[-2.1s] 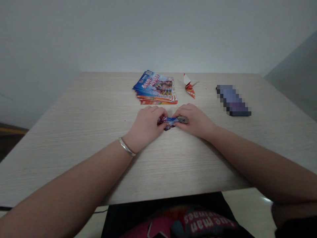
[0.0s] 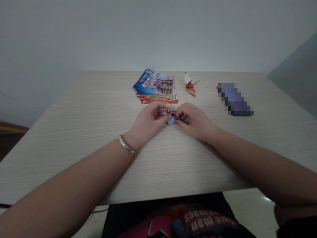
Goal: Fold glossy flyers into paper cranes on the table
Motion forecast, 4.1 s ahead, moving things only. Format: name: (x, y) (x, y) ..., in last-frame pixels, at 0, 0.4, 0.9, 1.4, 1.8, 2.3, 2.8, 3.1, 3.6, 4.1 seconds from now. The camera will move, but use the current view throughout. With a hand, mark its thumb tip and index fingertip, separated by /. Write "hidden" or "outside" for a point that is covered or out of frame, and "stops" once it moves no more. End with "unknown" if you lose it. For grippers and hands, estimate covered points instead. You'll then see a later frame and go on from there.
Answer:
left hand: (170, 117)/(168, 111) (171, 115)/(169, 115) (165, 107)/(167, 116) (168, 116)/(169, 117) (171, 118)/(172, 121) (169, 118)/(169, 114) (168, 124)/(169, 120) (169, 128)/(169, 122) (174, 129)/(170, 121) (173, 129)/(166, 112)
right hand: (177, 121)/(178, 121) (174, 120)/(176, 119) (173, 120)/(177, 119) (173, 122)/(176, 114) (170, 127)/(173, 116) (170, 130)/(170, 106) (170, 127)/(174, 118) (170, 131)/(175, 117) (174, 118)/(168, 109) (176, 115)/(170, 109)

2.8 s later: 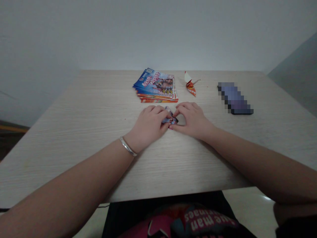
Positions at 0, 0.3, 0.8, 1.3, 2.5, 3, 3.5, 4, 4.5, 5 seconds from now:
left hand: (168, 123)/(169, 119) (169, 127)/(169, 121) (174, 128)/(170, 120) (173, 128)/(166, 111) (164, 130)/(166, 127) (167, 128)/(166, 128) (166, 124)/(167, 123) (175, 128)/(175, 125) (174, 128)/(175, 123) (171, 127)/(168, 124)
right hand: (170, 126)/(174, 118) (170, 130)/(175, 117) (174, 117)/(168, 108) (176, 115)/(170, 108) (186, 123)/(174, 124) (185, 124)/(176, 125) (180, 122)/(175, 117) (182, 126)/(176, 125) (183, 125)/(176, 115) (182, 120)/(177, 120)

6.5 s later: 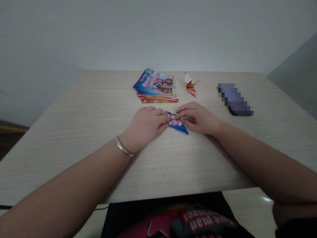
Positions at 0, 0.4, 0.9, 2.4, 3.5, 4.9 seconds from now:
left hand: (168, 125)/(169, 122) (170, 129)/(168, 122) (169, 123)/(168, 122) (170, 123)/(169, 119) (171, 128)/(175, 116) (161, 125)/(175, 120)
right hand: (183, 121)/(177, 121) (179, 128)/(175, 123) (180, 125)/(176, 123) (175, 120)/(172, 119) (177, 116)/(178, 109) (182, 121)/(179, 120)

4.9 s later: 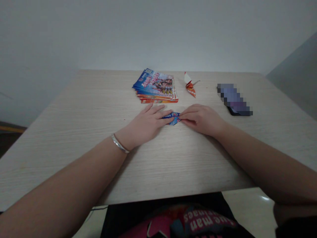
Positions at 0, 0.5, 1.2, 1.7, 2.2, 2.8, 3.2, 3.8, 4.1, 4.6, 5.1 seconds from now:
left hand: (161, 125)/(174, 120) (167, 125)/(170, 123) (169, 124)/(166, 123) (169, 124)/(165, 126) (169, 123)/(165, 127) (168, 121)/(166, 126) (167, 120)/(164, 124) (167, 121)/(165, 123) (165, 124)/(166, 125) stops
right hand: (181, 120)/(178, 120) (175, 125)/(175, 124) (175, 121)/(176, 123) (172, 125)/(174, 125) (174, 123)/(174, 124) (175, 121)/(175, 123) (174, 122)/(175, 123) (174, 124)/(174, 125) (175, 123)/(174, 124) stops

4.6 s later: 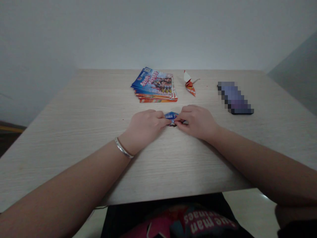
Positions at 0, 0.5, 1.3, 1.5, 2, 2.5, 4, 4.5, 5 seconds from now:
left hand: (166, 125)/(168, 124) (167, 125)/(169, 125) (168, 126)/(169, 124) (168, 127)/(171, 124) (164, 126)/(169, 124) (165, 125)/(169, 124) (163, 128)/(162, 129) (169, 128)/(172, 124) (169, 128)/(172, 124)
right hand: (177, 122)/(177, 123) (177, 121)/(177, 123) (179, 122)/(174, 124) (180, 123)/(175, 124) (180, 123)/(175, 123) (179, 124)/(175, 123) (183, 126)/(179, 125) (187, 125)/(182, 125) (187, 124)/(182, 123)

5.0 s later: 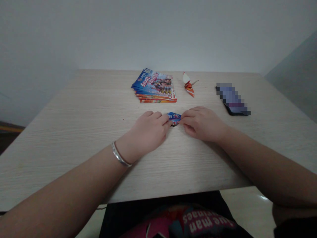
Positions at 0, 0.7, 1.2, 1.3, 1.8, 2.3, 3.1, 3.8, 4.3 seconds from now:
left hand: (167, 129)/(170, 125) (167, 132)/(165, 129) (168, 125)/(165, 120) (168, 126)/(168, 117) (170, 128)/(170, 124) (168, 127)/(168, 128) stops
right hand: (185, 125)/(180, 124) (184, 125)/(180, 125) (180, 129)/(174, 132) (179, 130)/(172, 134) (176, 127)/(174, 125) (173, 129)/(176, 128) (174, 125)/(175, 126) stops

